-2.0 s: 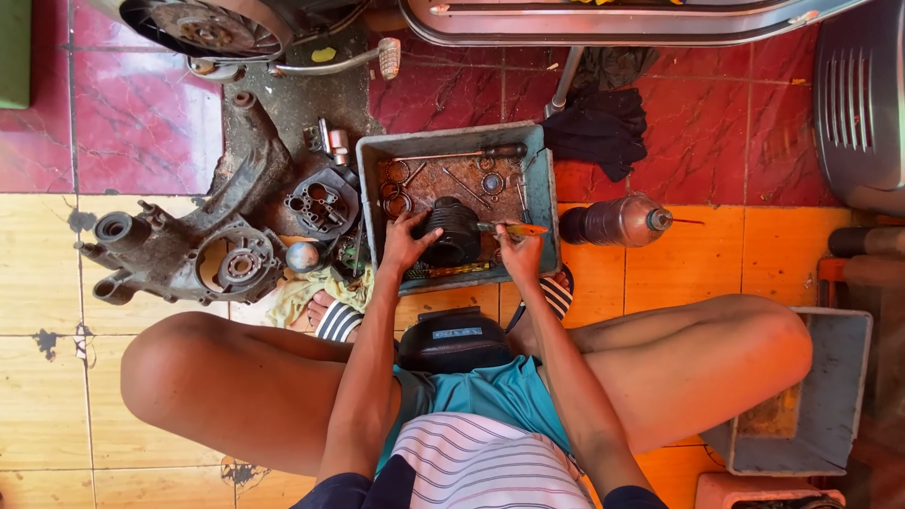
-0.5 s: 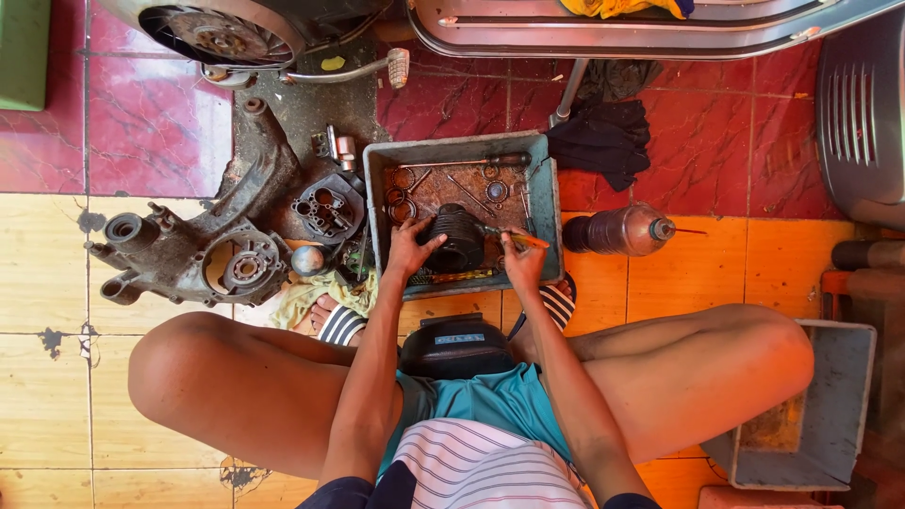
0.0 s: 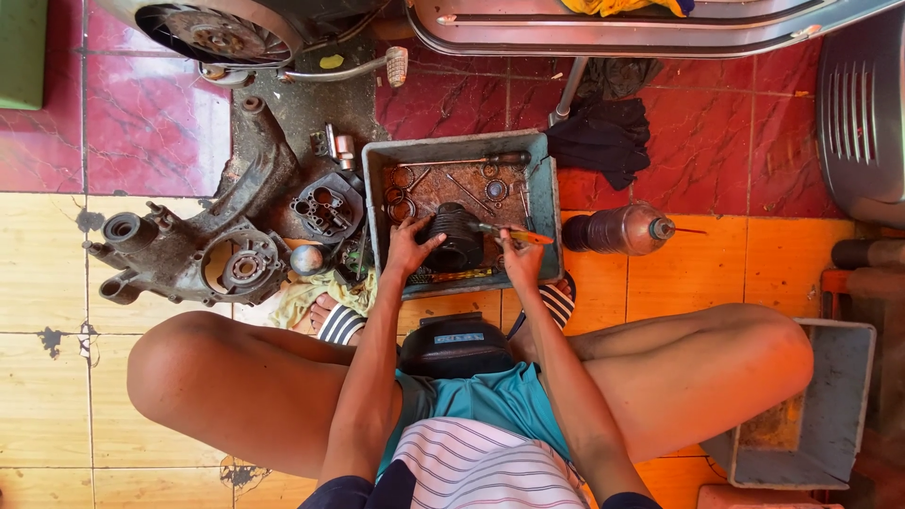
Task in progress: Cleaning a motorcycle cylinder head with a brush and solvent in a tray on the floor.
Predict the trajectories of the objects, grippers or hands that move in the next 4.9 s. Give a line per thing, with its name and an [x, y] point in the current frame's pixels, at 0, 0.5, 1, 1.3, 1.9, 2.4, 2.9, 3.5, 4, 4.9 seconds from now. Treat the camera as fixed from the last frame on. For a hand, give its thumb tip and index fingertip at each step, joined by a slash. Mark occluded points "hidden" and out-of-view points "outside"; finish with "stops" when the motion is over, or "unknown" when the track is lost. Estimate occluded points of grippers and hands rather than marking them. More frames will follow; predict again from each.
orange-handled brush: [512, 233] [513, 235] [516, 233] [516, 235] [515, 236] [517, 236] [514, 233] [506, 233] [498, 222] [495, 205]
right hand: [497, 231]/[502, 226] [496, 232]/[502, 229] [504, 230]/[510, 228] [507, 230]/[513, 227] [502, 234]/[509, 228] [509, 233]/[515, 228] [503, 229]/[508, 227] [492, 230]/[499, 225] [477, 219]/[480, 213] [485, 202]/[483, 200]

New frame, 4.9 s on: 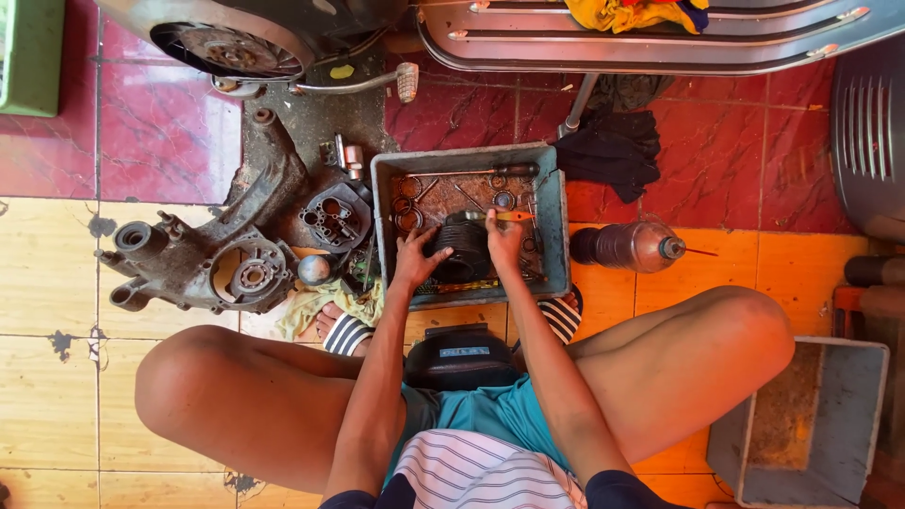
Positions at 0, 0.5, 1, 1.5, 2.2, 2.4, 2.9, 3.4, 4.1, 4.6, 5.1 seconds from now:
orange-handled brush: [499, 215] [476, 234] [474, 242] [469, 243] [471, 247] [484, 239] [494, 215] [479, 227] [479, 230] [464, 224] [492, 221]
left hand: [452, 252]/[438, 229] [448, 273]/[428, 229] [443, 276]/[434, 228] [444, 275]/[431, 221] [446, 276]/[438, 220] [448, 275]/[436, 224] [450, 273]/[435, 221] [452, 273]/[422, 216] [455, 272]/[425, 219] [454, 272]/[425, 219] [476, 275]/[446, 214]
right hand: [490, 212]/[487, 210] [468, 271]/[482, 221] [463, 274]/[481, 226] [464, 271]/[478, 223] [467, 272]/[478, 224] [479, 265]/[485, 223] [480, 211]/[482, 206] [468, 225]/[468, 222] [463, 230]/[465, 222] [448, 224]/[447, 220] [475, 220]/[473, 218]

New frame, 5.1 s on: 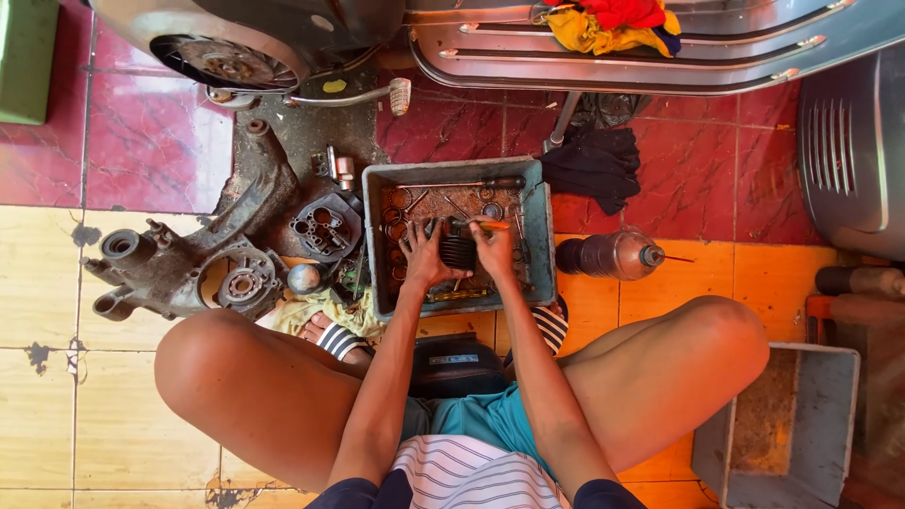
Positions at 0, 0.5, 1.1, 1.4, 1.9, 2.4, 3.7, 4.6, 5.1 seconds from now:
orange-handled brush: [488, 225] [490, 229] [496, 232] [496, 236] [493, 238] [483, 234] [454, 227] [436, 211] [466, 209]
left hand: [472, 277]/[443, 218] [468, 281]/[444, 220] [463, 279]/[443, 222] [465, 279]/[444, 222] [464, 281]/[444, 224] [460, 282]/[441, 225] [461, 281]/[424, 230] stops
right hand: [471, 224]/[469, 221] [475, 231]/[474, 227] [480, 232]/[482, 227] [487, 234]/[488, 230] [478, 235]/[483, 229] [466, 231]/[469, 225] [442, 230]/[443, 225] [431, 219]/[437, 218] [456, 211]/[454, 210]

